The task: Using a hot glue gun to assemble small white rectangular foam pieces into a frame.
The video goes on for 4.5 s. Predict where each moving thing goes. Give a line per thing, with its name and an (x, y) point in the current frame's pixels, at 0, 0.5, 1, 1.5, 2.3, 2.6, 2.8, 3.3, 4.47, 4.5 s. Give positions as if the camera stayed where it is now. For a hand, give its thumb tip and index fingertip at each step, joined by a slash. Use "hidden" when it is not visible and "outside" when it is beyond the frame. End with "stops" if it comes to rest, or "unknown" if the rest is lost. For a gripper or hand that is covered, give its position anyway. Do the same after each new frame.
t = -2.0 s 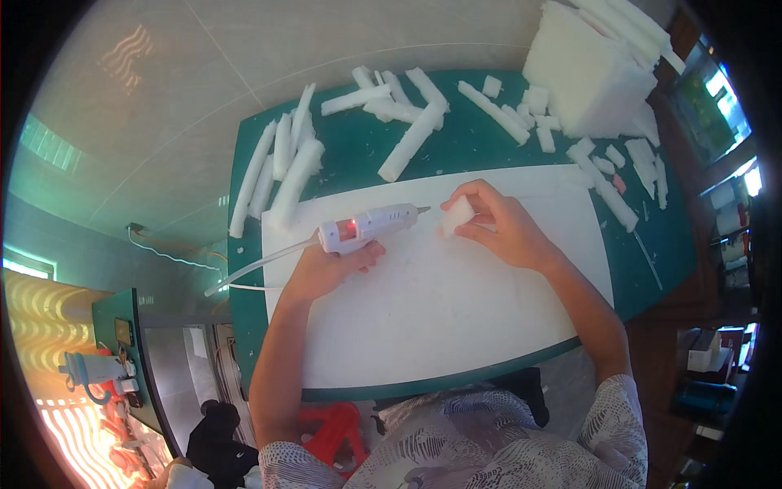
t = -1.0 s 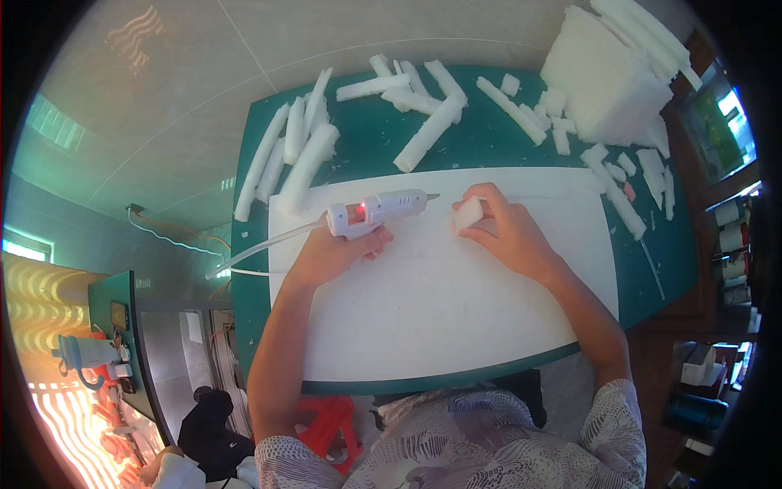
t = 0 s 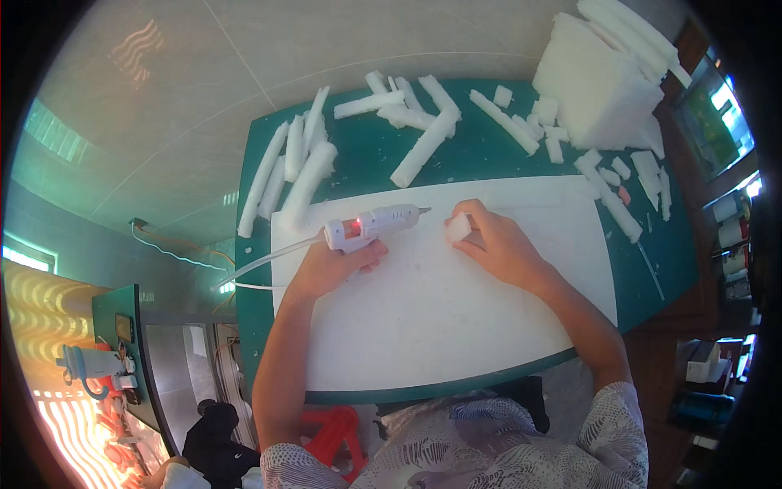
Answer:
right hand: (455, 244)/(458, 217) (454, 246)/(452, 208) stops

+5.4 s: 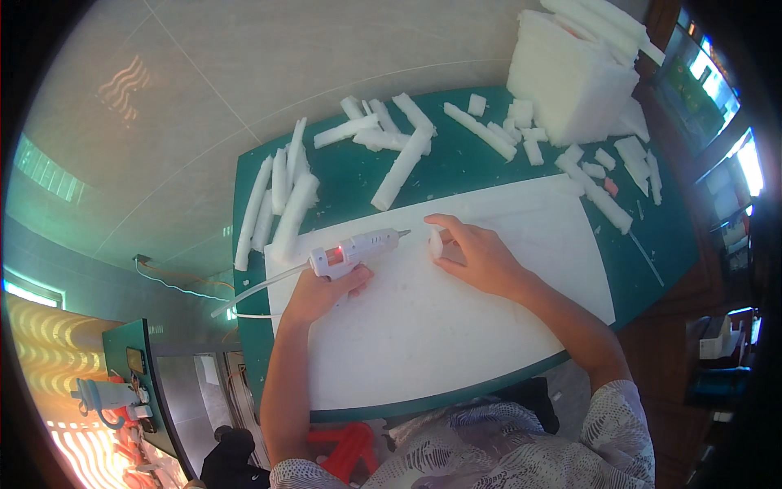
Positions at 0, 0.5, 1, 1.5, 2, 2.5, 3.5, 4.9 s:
L-shaped white foam assembly: (435, 243) (435, 243) (435, 244) (435, 244) (436, 244) (435, 245) (435, 245) (461, 264)
right hand: (438, 263)/(428, 221) (439, 263)/(429, 222) (438, 264)/(430, 222) (439, 263)/(429, 222) (438, 263)/(430, 223) (439, 266)/(428, 218) (468, 261)/(458, 243) (468, 281)/(466, 254)

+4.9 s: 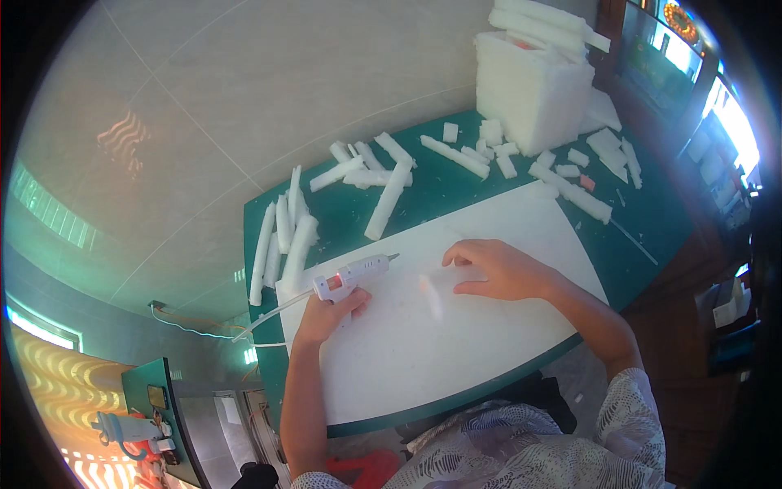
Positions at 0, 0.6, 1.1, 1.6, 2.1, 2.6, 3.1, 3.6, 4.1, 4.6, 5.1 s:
L-shaped white foam assembly: (447, 278) (481, 250) (493, 250) (499, 256) (507, 277) (518, 311) (521, 328) (585, 251) (646, 162) (517, 225) (471, 260)
right hand: (455, 291)/(451, 268) (475, 240)/(456, 238) (492, 236)/(473, 257) (500, 242)/(481, 267) (512, 272)/(491, 298) (520, 305)/(513, 341) (531, 332)/(505, 358) (596, 265)/(554, 281) (656, 157)/(617, 146) (519, 215)/(512, 212) (469, 261)/(473, 270)

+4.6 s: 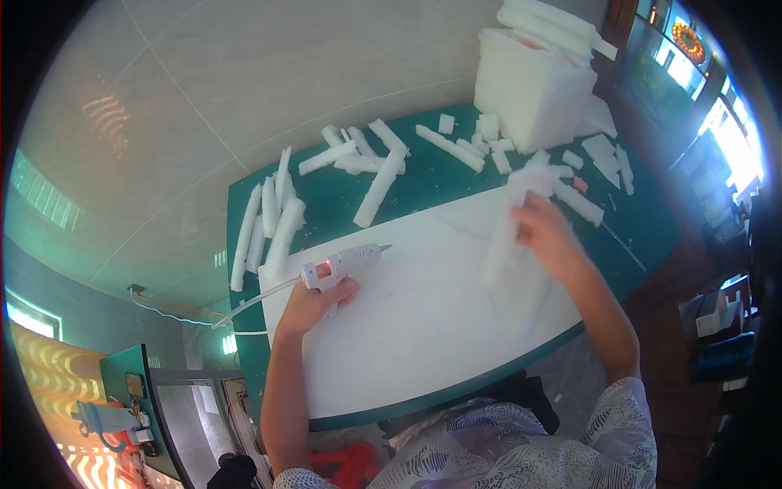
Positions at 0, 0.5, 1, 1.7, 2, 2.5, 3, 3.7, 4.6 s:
white hot glue gun: (342, 265) (343, 266) (341, 267) (358, 281) (363, 287) (365, 293) (364, 293) (366, 299) (339, 277)
L-shaped white foam assembly: (511, 220) (461, 253) (473, 258) (475, 238) stops
left hand: (351, 286)/(351, 280) (353, 284)/(352, 279) (352, 285)/(352, 280) (363, 298)/(358, 287) (367, 303)/(360, 294) (368, 308)/(360, 305) (365, 307)/(360, 301) (367, 314)/(359, 312) (350, 296)/(349, 289)
right hand: (514, 210)/(507, 207) (460, 254)/(463, 263) (461, 307)/(458, 294) (435, 277)/(432, 265) (437, 277)/(434, 267) (436, 279)/(431, 271) (435, 279)/(430, 271) (435, 279)/(429, 271) (489, 284)/(479, 279)

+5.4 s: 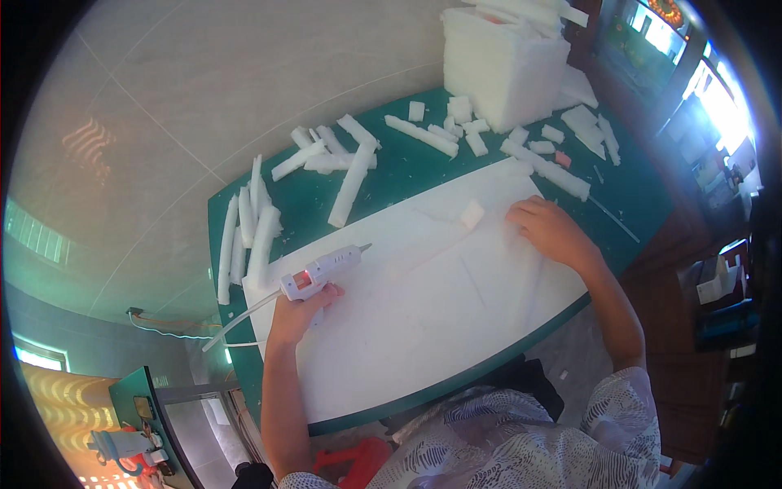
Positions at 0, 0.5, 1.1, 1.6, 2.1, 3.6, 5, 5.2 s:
white hot glue gun: (321, 271) (328, 271) (332, 271) (335, 270) (337, 268) (329, 259) stops
short white rectangular foam piece: (514, 227) (506, 255) (479, 249) (440, 287) (421, 262) (409, 252) stops
left hand: (331, 293)/(331, 284) (337, 291)/(335, 281) (343, 290)/(339, 281) (345, 292)/(341, 281) (348, 292)/(343, 281) (340, 283)/(333, 268) stops
right hand: (527, 231)/(513, 223) (521, 267)/(503, 252) (499, 264)/(473, 251) (440, 301)/(439, 278) (425, 278)/(413, 257) (416, 265)/(407, 247) (413, 269)/(394, 242) (412, 269)/(390, 236)

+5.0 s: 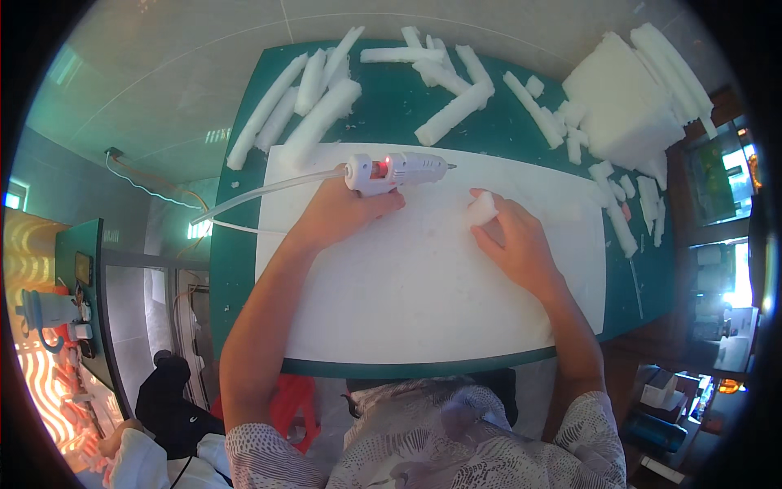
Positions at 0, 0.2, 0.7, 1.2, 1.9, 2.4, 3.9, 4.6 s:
right hand: (478, 230)/(477, 193) (477, 230)/(478, 185) (476, 232)/(476, 182) (476, 232)/(476, 182) (475, 233)/(473, 185) (475, 233)/(492, 166) (472, 234)/(474, 177) (472, 230)/(476, 174)

